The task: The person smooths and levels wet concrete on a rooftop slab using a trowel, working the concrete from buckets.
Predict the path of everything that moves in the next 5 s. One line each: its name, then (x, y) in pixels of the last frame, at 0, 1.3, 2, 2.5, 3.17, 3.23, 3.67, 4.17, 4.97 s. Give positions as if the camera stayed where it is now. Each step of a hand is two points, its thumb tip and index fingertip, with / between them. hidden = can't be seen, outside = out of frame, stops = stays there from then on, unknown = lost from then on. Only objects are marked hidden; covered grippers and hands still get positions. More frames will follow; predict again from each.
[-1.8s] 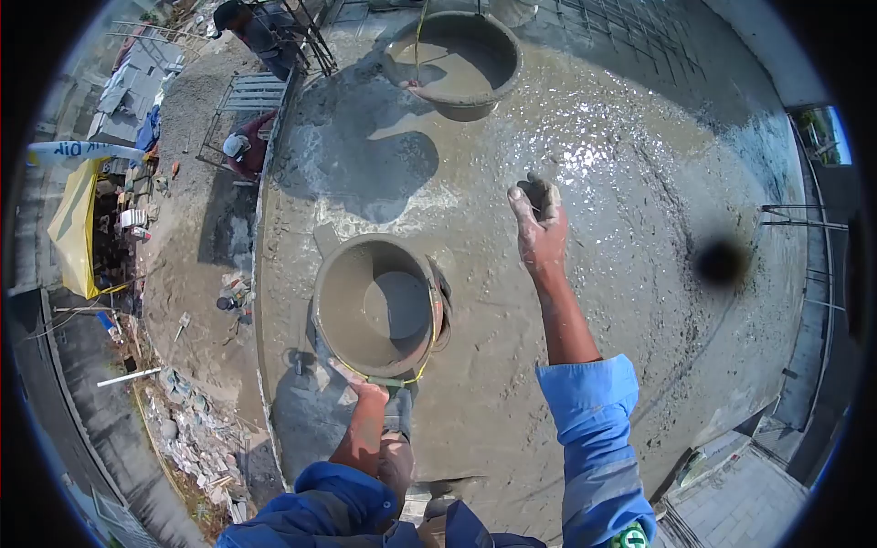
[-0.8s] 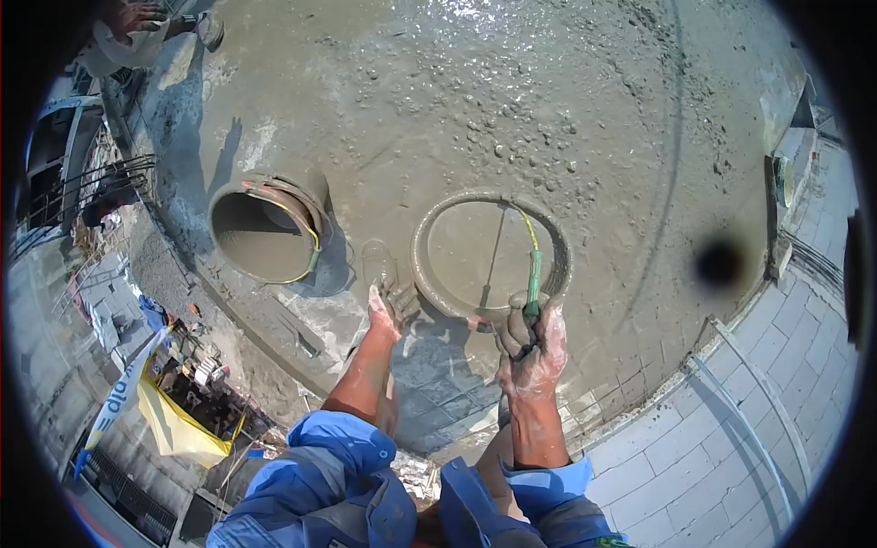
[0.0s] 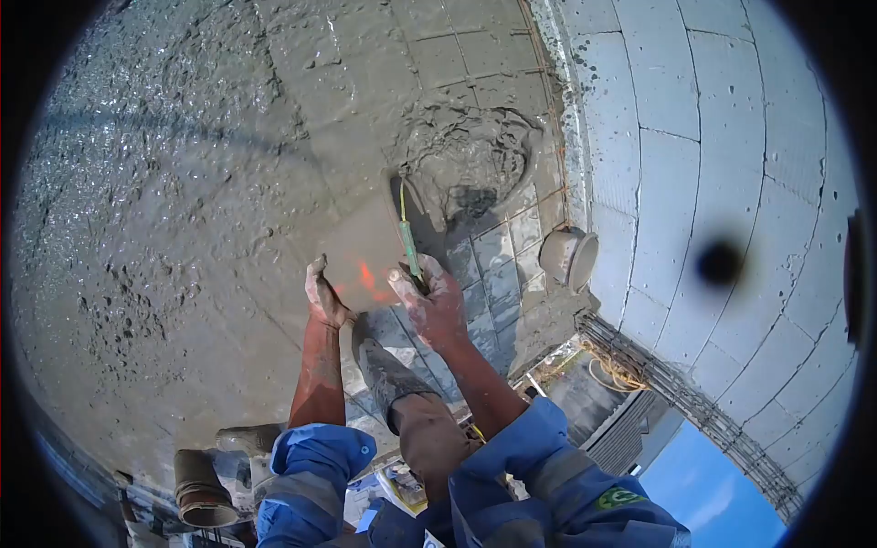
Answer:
cement-coated orange bucket with green grip: (373, 253) (307, 310) (216, 508) (237, 494) stops
small off-white pail: (569, 258) (569, 258) (569, 258) (569, 258) (569, 258) (569, 258) (562, 272) (517, 476) (562, 483)
left hand: (319, 260)/(344, 248) (189, 381)/(186, 355) outside/(259, 536) (225, 532)/(227, 513) (205, 507)/(192, 495) (225, 494)/(208, 482) (416, 389)/(390, 352) (611, 255)/(587, 212) (743, 398)/(764, 409)
right hand: (399, 280)/(402, 268) (368, 331)/(361, 325) outside (235, 514)/(228, 497) (448, 364)/(442, 356) (486, 332)/(476, 326) (549, 292)/(544, 293) (494, 485)/(486, 490) (547, 494)/(540, 494)

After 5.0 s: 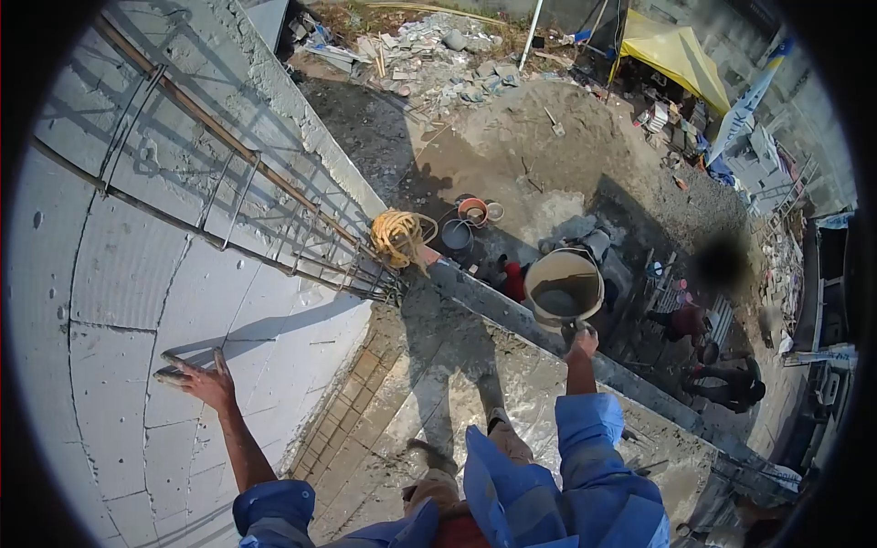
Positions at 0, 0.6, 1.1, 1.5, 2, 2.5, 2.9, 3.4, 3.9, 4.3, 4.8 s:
orange bucket with green grip: hidden hidden hidden (746, 528) (746, 528) outside outside (445, 544) (417, 545) (385, 511) outside
left hand: (215, 350)/(170, 360) (219, 358)/(171, 363) (401, 440)/(379, 420) (572, 526)/(582, 504) (562, 514)/(563, 492) (633, 545)/(629, 542) outside outside outside outside (615, 524)/(625, 527)
right hand: (578, 327)/(584, 324) (532, 400)/(541, 396) outside outside outside outside outside outside/(437, 547) (395, 539)/(400, 535) (356, 533)/(364, 524) outside

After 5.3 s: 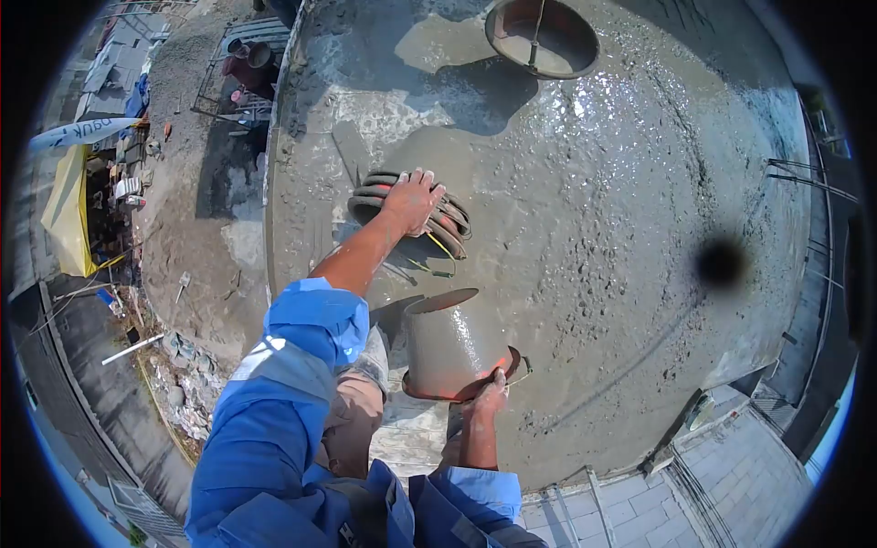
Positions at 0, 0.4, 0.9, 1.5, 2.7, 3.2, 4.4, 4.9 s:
stack of cement-coated buckets: (418, 192) (396, 248) (358, 317) (256, 351) hidden hidden hidden hidden
cement-coated orange bucket with green grip: (404, 219) (423, 267) hidden hidden hidden hidden hidden hidden
orange bucket with green grip: (456, 347) (443, 334) (333, 353) (140, 425) hidden hidden hidden hidden
muddy orange bucket with yellow wire handle: (543, 38) (543, 38) (543, 38) (543, 38) (543, 38) (543, 38) (620, 357) (507, 477)
left hand: (424, 227)/(438, 188) (394, 294)/(363, 253) (373, 360)/(341, 341) (256, 394)/(249, 387) (286, 403)/(273, 402) (328, 376)/(318, 369) (542, 313)/(522, 300) (489, 437)/(487, 430)
right hand: (503, 369)/(494, 367) (490, 326)/(488, 327) (403, 313)/(406, 318) (210, 364)/(218, 349) (372, 337)/(389, 329) (540, 313)/(553, 311) (605, 370)/(589, 370) (492, 476)/(493, 471)

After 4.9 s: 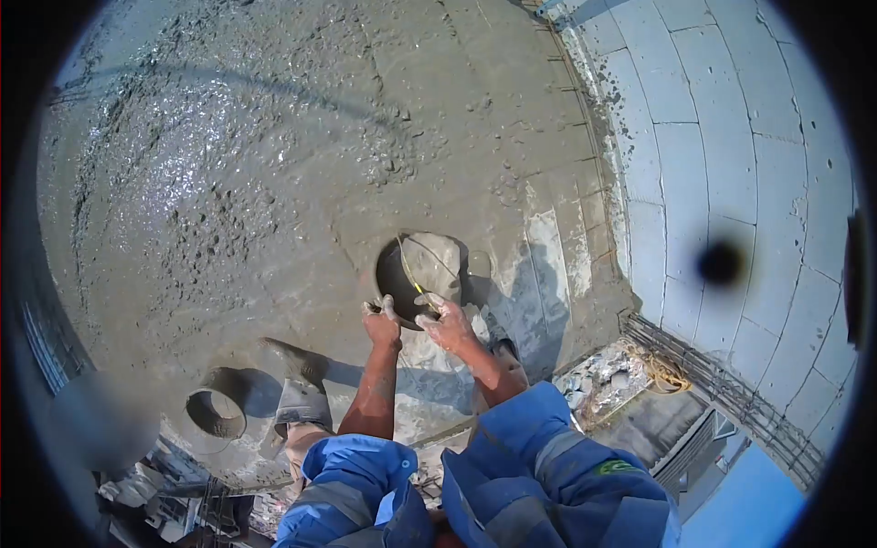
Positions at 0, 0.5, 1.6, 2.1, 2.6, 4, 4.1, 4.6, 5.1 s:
muddy orange bucket with yellow wire handle: (422, 279) (429, 234) (362, 314) (368, 353) stops
cement-coated bucket with wire handle: (218, 407) (218, 407) (218, 407) (205, 420) (217, 404) (528, 238) (494, 252) (366, 367) (362, 375)
left hand: (387, 296)/(380, 301) (502, 217)/(498, 219) (247, 415)/(257, 415) (191, 445)/(200, 449) (175, 460)/(190, 453) (328, 380)/(317, 371) (306, 398)/(297, 390) (151, 395)/(155, 407) (135, 405)/(145, 405)
right hand: (416, 322)/(419, 304) (495, 252)/(499, 245) (328, 330)/(343, 315) (328, 410)/(336, 383) (273, 447)/(258, 429) (565, 193)/(550, 210) (532, 204)/(522, 215) (343, 396)/(350, 384) (266, 402)/(276, 388)

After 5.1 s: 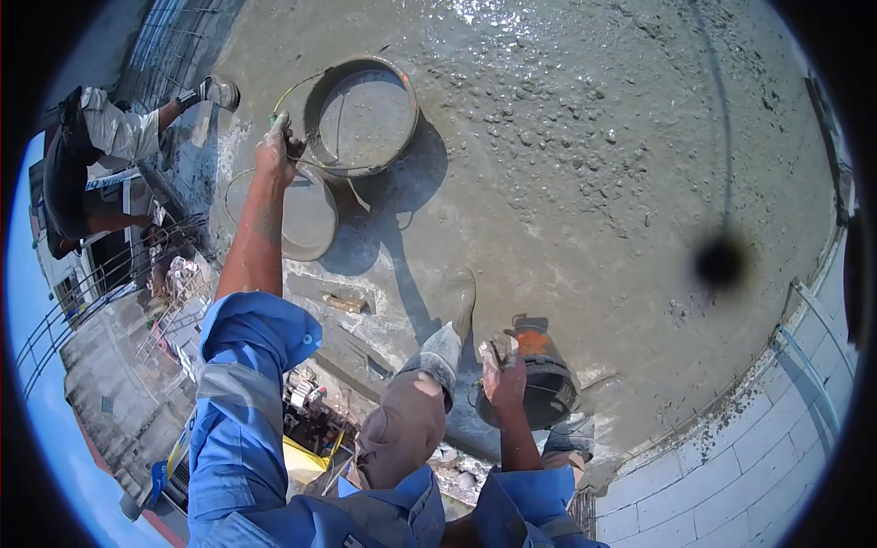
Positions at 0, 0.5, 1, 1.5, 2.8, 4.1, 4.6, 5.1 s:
cement-coated orange bucket with green grip: (360, 116) (484, 238) (685, 393) (668, 417) (537, 408) (530, 391) stops
gray cement-coated bucket: (295, 212) (295, 212) (295, 212) (295, 212) (295, 212) (298, 256) (315, 275) (652, 360)
left hand: (287, 110)/(293, 123) (502, 259)/(501, 267) (742, 376)/(732, 382) (665, 401)/(658, 384) (295, 243)/(312, 249) (395, 314)/(400, 313) (321, 296)/(329, 293) (563, 314)/(551, 295)
right hand: (486, 351)/(497, 343) (495, 318)/(490, 293) (667, 429)/(671, 428) (687, 443)/(686, 440) (535, 424)/(553, 428) (261, 308)/(283, 270) (327, 301)/(330, 296) (639, 410)/(637, 385)

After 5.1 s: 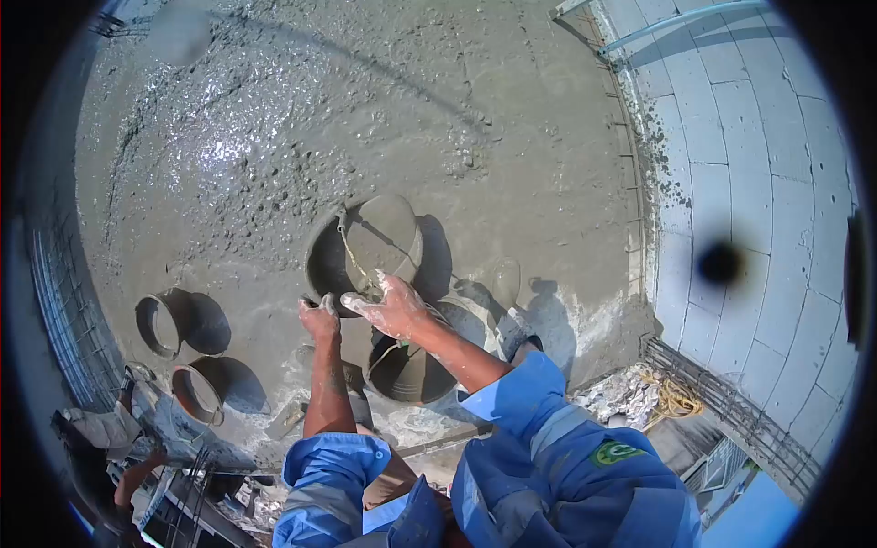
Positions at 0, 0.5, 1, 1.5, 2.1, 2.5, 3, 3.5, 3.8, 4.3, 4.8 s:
gray cement-coated bucket: (363, 255) (545, 214) (595, 230) (574, 256) (473, 364) (422, 370) (420, 366) (420, 356) (420, 356) (420, 356) hidden
orange-rimmed bucket with green grip: (203, 389) (203, 389) (203, 389) (203, 389) (203, 389) (203, 389) (203, 389) (219, 406) (317, 333) (531, 222) (547, 221)
left hand: (327, 296)/(310, 296) (535, 218)/(525, 205) (611, 202)/(597, 195) (420, 302)/(399, 295) (372, 353)/(357, 339) (350, 381)/(351, 375) (192, 426)/(198, 429) (169, 440)/(186, 426) (296, 435)/(296, 412) (520, 228)/(510, 224) (596, 218)/(589, 220)
right hand: (350, 303)/(382, 279) (564, 259)/(568, 238) (636, 241)/(637, 242) (625, 236)/(614, 237) (490, 384)/(502, 369) (379, 416)/(385, 392) (388, 377)/(392, 370) (204, 410)/(209, 411) (304, 421)/(277, 402) (576, 241)/(582, 234) (578, 255)/(584, 249)

